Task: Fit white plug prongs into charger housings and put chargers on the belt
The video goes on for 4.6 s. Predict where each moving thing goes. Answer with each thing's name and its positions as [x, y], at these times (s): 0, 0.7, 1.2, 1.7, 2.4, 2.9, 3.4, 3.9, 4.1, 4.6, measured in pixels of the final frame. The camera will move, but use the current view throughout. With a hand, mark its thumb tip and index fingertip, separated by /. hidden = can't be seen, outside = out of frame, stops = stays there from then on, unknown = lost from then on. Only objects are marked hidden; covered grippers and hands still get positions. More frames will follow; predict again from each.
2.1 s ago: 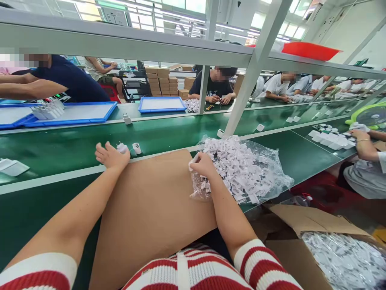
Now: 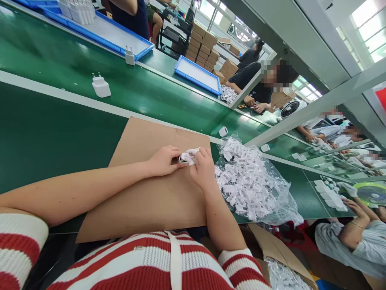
white charger housing: [183, 159] [179, 159] [184, 160] [194, 155] [215, 124] [203, 114] [174, 89] stops
white charger housing: [223, 131] [223, 131] [223, 131] [223, 131] [223, 131] [223, 131] [190, 111] [190, 101] [186, 102] [183, 101]
clear plastic bag of white plug prongs: [250, 182] [250, 182] [250, 182] [250, 182] [250, 182] [250, 182] [250, 182] [243, 174] [241, 171] [243, 169]
left hand: [186, 164]/[183, 163] [185, 165]/[182, 164] [181, 154]/[180, 162] [180, 161]/[186, 155] [169, 120]/[166, 114] unknown
right hand: [193, 162]/[188, 158] [193, 161]/[187, 160] [192, 164]/[188, 162] [188, 162]/[184, 153] [181, 149]/[186, 140] [181, 146]/[187, 141] [195, 148]/[199, 144] unknown

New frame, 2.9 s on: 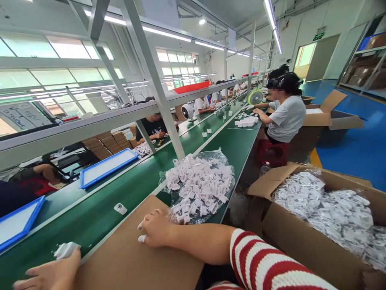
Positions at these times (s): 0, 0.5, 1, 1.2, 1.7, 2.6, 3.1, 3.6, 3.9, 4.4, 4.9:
white charger housing: [53, 268] outside outside outside outside outside outside outside outside outside hidden
white charger housing: [121, 209] [108, 220] [95, 221] [95, 223] [95, 225] [98, 223] [98, 228] [116, 232] [126, 261] [122, 274] [113, 286]
white plug prong insert: hidden hidden hidden hidden hidden hidden [146, 207] [138, 229] [139, 237] [143, 248] [143, 255]
right hand: [138, 243]/[141, 229] [140, 235]/[141, 226] unknown

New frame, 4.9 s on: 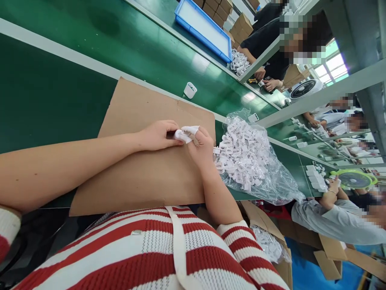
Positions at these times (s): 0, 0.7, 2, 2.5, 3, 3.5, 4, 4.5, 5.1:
white charger housing: [178, 135] [204, 146] hidden hidden hidden hidden hidden hidden hidden
white charger housing: [190, 90] [190, 90] [174, 88] [188, 137] [187, 138] [187, 138] [198, 133] [169, 58] [161, 34]
white charger housing: hidden [224, 95] [224, 95] [224, 95] [224, 95] [224, 95] [224, 95] [224, 95] [203, 82]
white plug prong insert: hidden hidden [212, 135] [204, 136] [191, 136] [190, 136] hidden hidden hidden
left hand: [185, 143]/[181, 140] [186, 142]/[185, 133] [172, 91]/[171, 84] [190, 145]/[188, 137] [193, 146]/[187, 143] [191, 146]/[187, 144] [188, 134]/[187, 127] [162, 65]/[147, 65] [198, 91]/[188, 78]
right hand: [188, 136]/[181, 131] [192, 137]/[192, 127] [215, 136]/[211, 131] [203, 139]/[205, 132] [194, 136]/[190, 132] [192, 139]/[192, 142] [207, 131]/[207, 125] [214, 136]/[212, 132] [208, 128]/[208, 120]

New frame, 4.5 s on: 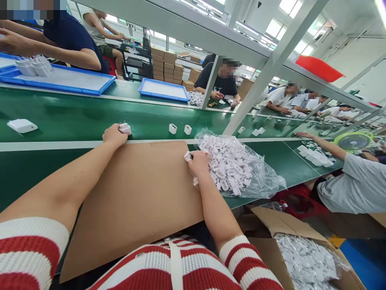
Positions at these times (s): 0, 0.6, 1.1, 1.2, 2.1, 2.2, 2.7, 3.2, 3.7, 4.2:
white charger housing: [125, 129] [102, 130] stops
white charger housing: [173, 128] [162, 127] [160, 158] [161, 170] [155, 174] [154, 174] stops
white plug prong insert: [188, 156] [174, 157] [173, 158] [169, 161] [165, 170] stops
left hand: [134, 128]/[125, 131] [169, 131]/[158, 125] [163, 164]/[166, 158] [163, 176]/[168, 168] [165, 179]/[163, 178] stops
right hand: [192, 159]/[189, 157] [175, 156]/[176, 150] [173, 159]/[174, 154] [172, 162]/[171, 155] [169, 172]/[160, 168] [169, 172]/[160, 168] [168, 173]/[158, 171] [171, 173]/[163, 175] stops

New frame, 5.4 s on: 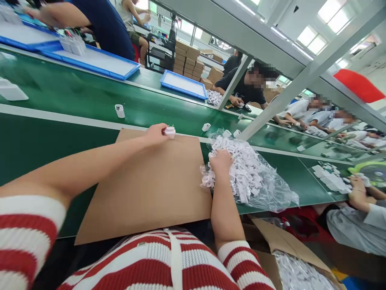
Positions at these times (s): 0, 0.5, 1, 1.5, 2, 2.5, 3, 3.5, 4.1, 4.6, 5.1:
white charger housing: [170, 132] [40, 95] stops
white charger housing: [120, 111] [120, 108] [120, 104] [167, 161] [158, 160] [157, 161] [160, 162] [160, 164] [155, 164] [154, 164] [157, 167]
white plug prong insert: hidden [210, 150] [199, 145] [181, 157] [171, 157] [173, 156] [175, 158] [175, 160] [172, 162] stops
left hand: [174, 138]/[169, 134] [151, 100]/[151, 113] [143, 113]/[135, 107] [174, 168]/[166, 162] [172, 165]/[172, 153] [172, 167]/[171, 152] [172, 167]/[169, 164] [172, 170]/[171, 167] stops
right hand: [214, 151]/[213, 154] [213, 151]/[212, 150] [203, 143]/[204, 144] [185, 156]/[184, 152] [176, 161]/[176, 153] [178, 160]/[179, 155] [177, 159]/[176, 156] [174, 159]/[175, 157] [178, 165]/[170, 163] [180, 165]/[174, 168] [175, 165]/[170, 156]

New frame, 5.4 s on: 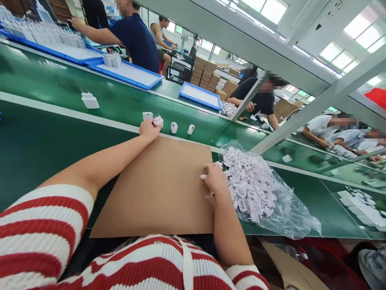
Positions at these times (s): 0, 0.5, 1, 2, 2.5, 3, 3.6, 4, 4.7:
white charger housing: [158, 122] [125, 111] stops
white charger housing: [148, 116] hidden hidden [184, 170] stops
white charger housing: [174, 127] [174, 127] [174, 127] [174, 127] [136, 115] [142, 129] [153, 152] [149, 153] [149, 153]
white charger housing: [191, 129] [191, 129] [191, 129] [191, 129] [191, 129] [153, 114] [160, 153] stops
white plug prong insert: hidden hidden [207, 161] [191, 164] [194, 162] [191, 163] [190, 163] [185, 168] [185, 168]
right hand: [205, 175]/[205, 168] [225, 171]/[224, 166] [203, 165]/[207, 163] [190, 163]/[192, 161] [193, 162]/[195, 156] [191, 164]/[191, 161] [192, 165]/[190, 161] [191, 172]/[184, 170] [191, 172]/[185, 172]

